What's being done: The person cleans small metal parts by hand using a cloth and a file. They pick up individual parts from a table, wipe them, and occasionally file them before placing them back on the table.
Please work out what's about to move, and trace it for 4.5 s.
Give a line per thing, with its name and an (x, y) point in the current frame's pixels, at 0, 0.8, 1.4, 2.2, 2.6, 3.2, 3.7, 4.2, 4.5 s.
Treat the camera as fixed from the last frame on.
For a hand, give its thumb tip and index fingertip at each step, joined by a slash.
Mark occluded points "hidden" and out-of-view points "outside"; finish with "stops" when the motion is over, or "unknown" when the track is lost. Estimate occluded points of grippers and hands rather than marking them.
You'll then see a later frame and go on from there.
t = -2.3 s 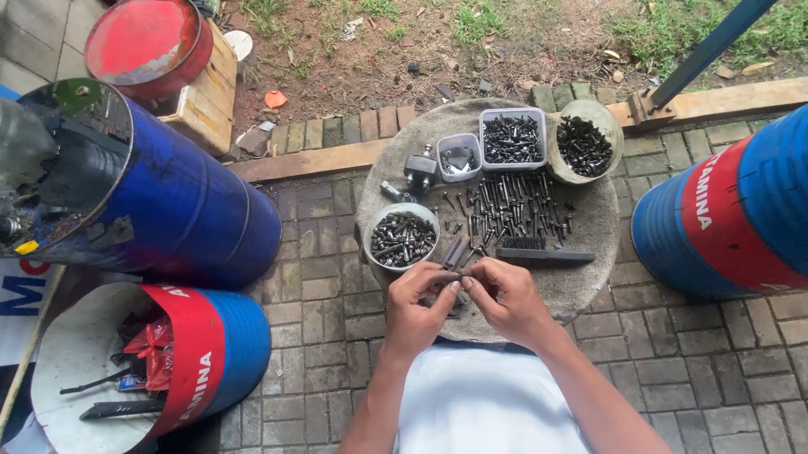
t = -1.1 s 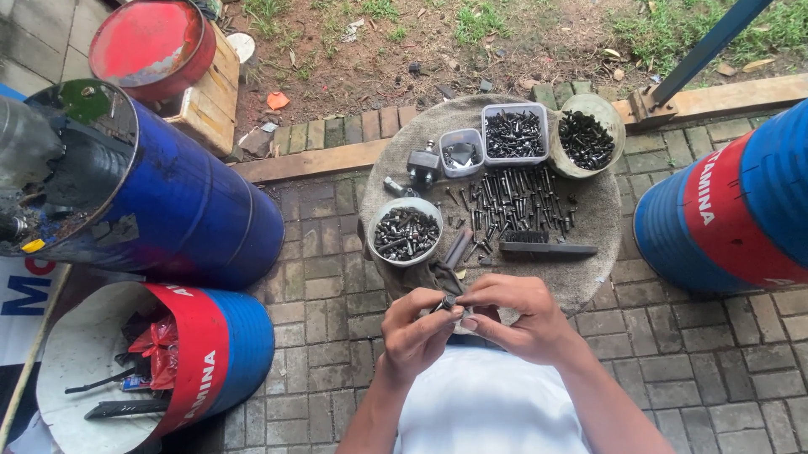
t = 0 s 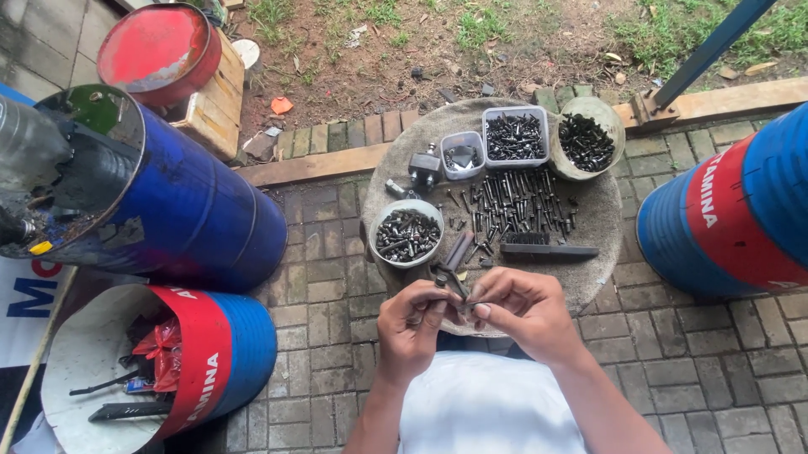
small metal bolt: (460, 304) (440, 294) (446, 299) (453, 308) (456, 310) stops
small dark scrap of abrasive cloth: (470, 306) (460, 303) (465, 305) (473, 312) (475, 316) (476, 328) stops
left hand: (444, 304)/(450, 297) (450, 304)/(445, 287) (455, 305)/(460, 292) (462, 314)/(466, 302) (465, 316)/(472, 307) (467, 322)/(474, 311) (469, 321)/(477, 312) (472, 324)/(481, 315) (466, 323)/(474, 306)
right hand: (476, 311)/(480, 310) (463, 312)/(466, 308) (472, 308)/(478, 307) (472, 316)/(489, 319) (473, 326)/(489, 327) (477, 333)/(501, 329) (484, 333)/(519, 331) (486, 340)/(519, 338) (485, 328)/(536, 326)

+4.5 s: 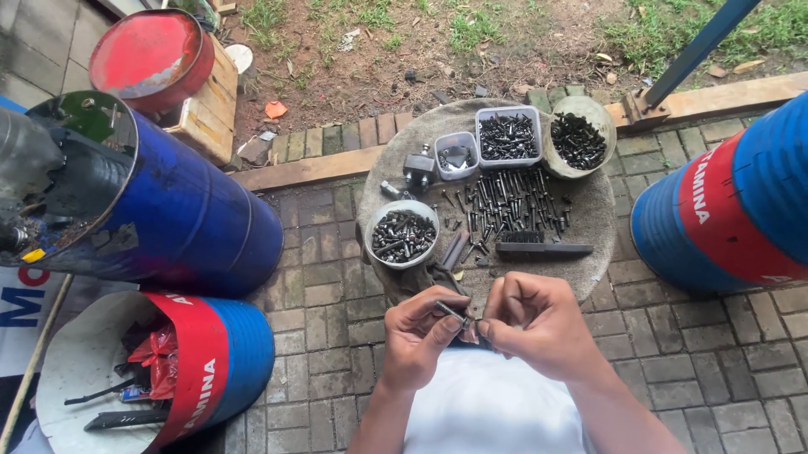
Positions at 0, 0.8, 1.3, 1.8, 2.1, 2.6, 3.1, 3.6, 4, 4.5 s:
small metal bolt: (452, 313) (458, 313) (459, 312) (460, 310) (461, 310) (461, 304) (472, 307) (469, 304) (466, 303) (461, 294)
left hand: (460, 322)/(468, 305) (464, 323)/(469, 304) (464, 319)/(468, 303) (466, 318)/(468, 301) (465, 316)/(469, 300) (467, 310)/(473, 297) (477, 312)/(482, 303) (474, 310)/(482, 297) (470, 309)/(478, 298) (465, 300)/(471, 288)
right hand: (479, 326)/(529, 323) (479, 331)/(524, 321) (481, 321)/(533, 317) (478, 312)/(532, 315) (481, 309)/(534, 313) (476, 316)/(535, 310) (488, 327)/(536, 310) (488, 319)/(537, 312) (485, 322)/(535, 311) (473, 312)/(525, 306)

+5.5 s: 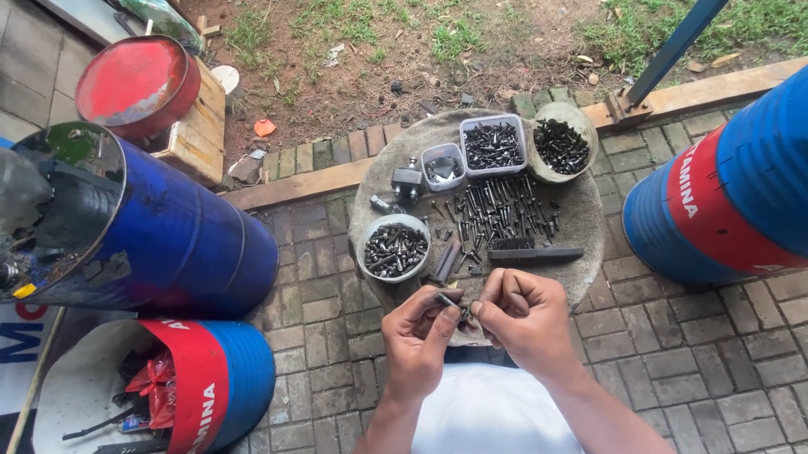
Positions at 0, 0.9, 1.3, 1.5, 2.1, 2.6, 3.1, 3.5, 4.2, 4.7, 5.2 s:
small metal bolt: (451, 304) (453, 300) (475, 289) (487, 278) (536, 283) (527, 280) (528, 288) (524, 281) (548, 282) (545, 279) (542, 279)
small dark scrap of abrasive cloth: (468, 310) (467, 312) (492, 301) (514, 285) (555, 279) (543, 271) (541, 272) (550, 279) (560, 270) stops
left hand: (457, 309)/(462, 293) (459, 305)/(463, 292) (482, 292)/(487, 280) (495, 282)/(497, 272) (545, 287)/(539, 275) (535, 284)/(529, 273) (535, 291)/(531, 279) (533, 281)/(529, 272) (552, 284)/(549, 270) stops
right hand: (472, 303)/(524, 315) (467, 309)/(520, 320) (493, 297)/(548, 303) (513, 283)/(563, 283) (563, 286)/(550, 281) (549, 275)/(543, 281) (547, 275)/(543, 282) (555, 286)/(555, 274) (559, 269)/(575, 276) stops

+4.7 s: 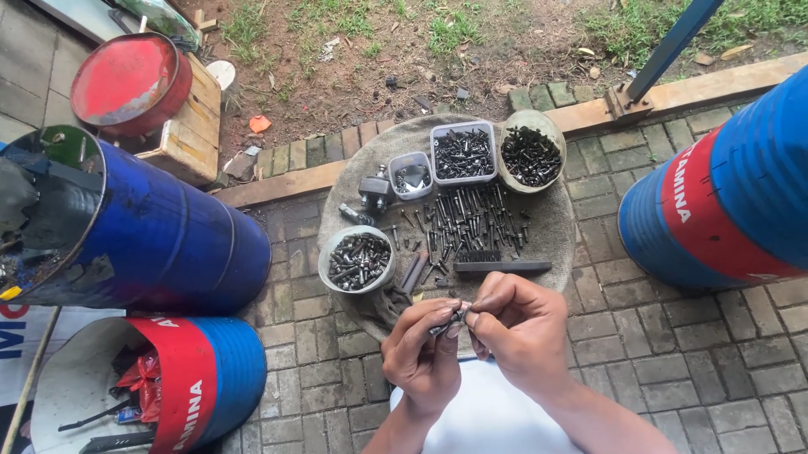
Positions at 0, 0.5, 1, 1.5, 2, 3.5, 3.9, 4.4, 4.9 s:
small metal bolt: (446, 324) (442, 325) (443, 319) (429, 320) (428, 332) (434, 316) (434, 321) (437, 327) (443, 331)
small dark scrap of abrasive cloth: (466, 313) (465, 317) (468, 317) (461, 328) (451, 337) (454, 322) (451, 332) (455, 332) (471, 337)
left hand: (451, 327)/(449, 314) (450, 327)/(447, 315) (449, 324)/(449, 311) (434, 327)/(439, 310) (433, 340)/(439, 326) (436, 323)/(444, 314) (435, 328)/(445, 317) (438, 332)/(447, 323) (447, 339)/(455, 324)
right hand: (466, 313)/(484, 320) (464, 317)/(482, 324) (468, 315)/(483, 323) (461, 333)/(468, 331) (449, 339)/(462, 342) (453, 322)/(474, 326) (450, 333)/(472, 335) (453, 325)/(479, 334) (470, 336)/(488, 336)

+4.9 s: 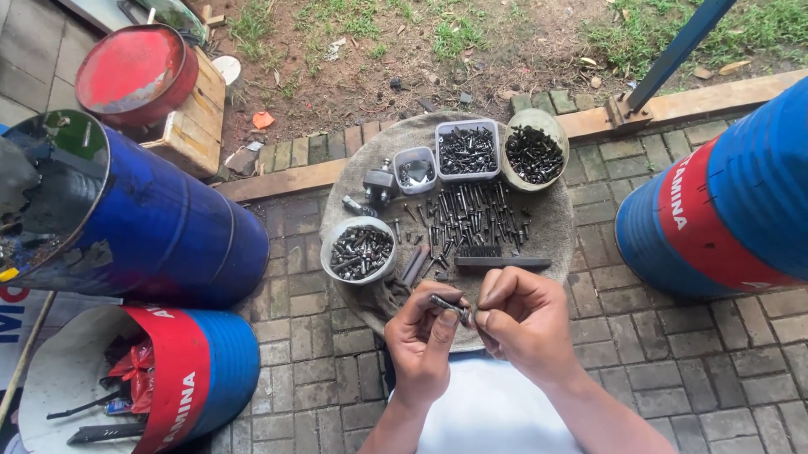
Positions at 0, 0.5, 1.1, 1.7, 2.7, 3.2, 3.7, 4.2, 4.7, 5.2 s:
small metal bolt: (449, 306) (447, 305) (446, 296) (449, 293) (429, 280) (428, 289) (438, 290) (436, 291) (434, 291) (438, 299)
small dark scrap of abrasive cloth: (476, 314) (469, 311) (464, 301) (467, 299) (467, 274) (463, 295) (459, 295) stops
left hand: (453, 313)/(460, 301) (450, 310)/(456, 300) (448, 301)/(456, 293) (451, 296)/(459, 288) (433, 287)/(440, 272) (430, 296)/(436, 274) (439, 297)/(444, 281) (440, 297)/(442, 290) (439, 298)/(443, 290) (441, 306)/(448, 297)
right hand: (476, 312)/(493, 313) (464, 307)/(489, 312) (461, 296)/(486, 300) (463, 298)/(490, 301) (471, 280)/(468, 267) (467, 304)/(466, 296) (461, 302)/(461, 293) (457, 296)/(460, 294) stops

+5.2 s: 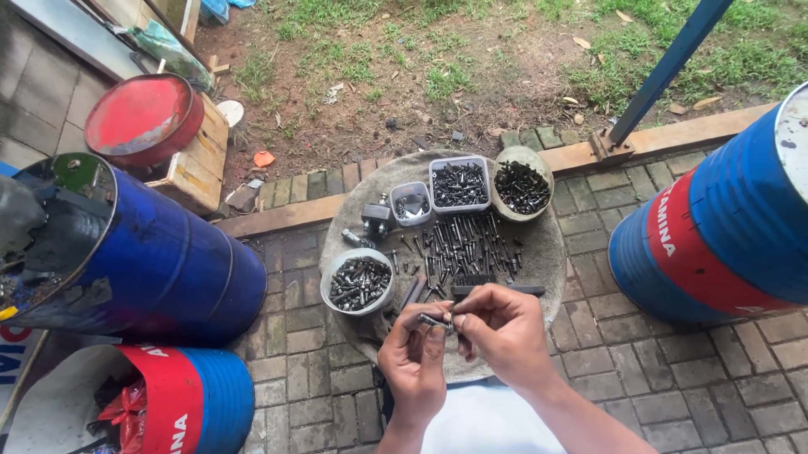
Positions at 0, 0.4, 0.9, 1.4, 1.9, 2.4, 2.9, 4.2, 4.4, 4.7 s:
small metal bolt: (436, 322) (423, 319) (433, 322) (433, 318) (435, 320) (436, 320) (437, 321) (439, 332) stops
small dark scrap of abrasive cloth: (451, 315) (457, 323) (451, 329) (455, 320) (453, 327) (453, 327) (457, 326) (456, 338) (459, 340) (462, 344)
left hand: (438, 328)/(445, 319) (423, 326)/(429, 316) (429, 329)/(430, 304) (432, 325)/(437, 309) (436, 326)/(443, 317) (437, 324)/(444, 314) (437, 326)/(443, 314) (442, 338)/(445, 331) stops
right hand: (450, 318)/(455, 319) (459, 328)/(459, 323) (452, 334)/(451, 325) (454, 323)/(458, 316) (452, 329)/(456, 328) (453, 326)/(457, 330) (458, 323)/(464, 331) (456, 334)/(463, 343) (459, 334)/(464, 342) (463, 340)/(468, 348)

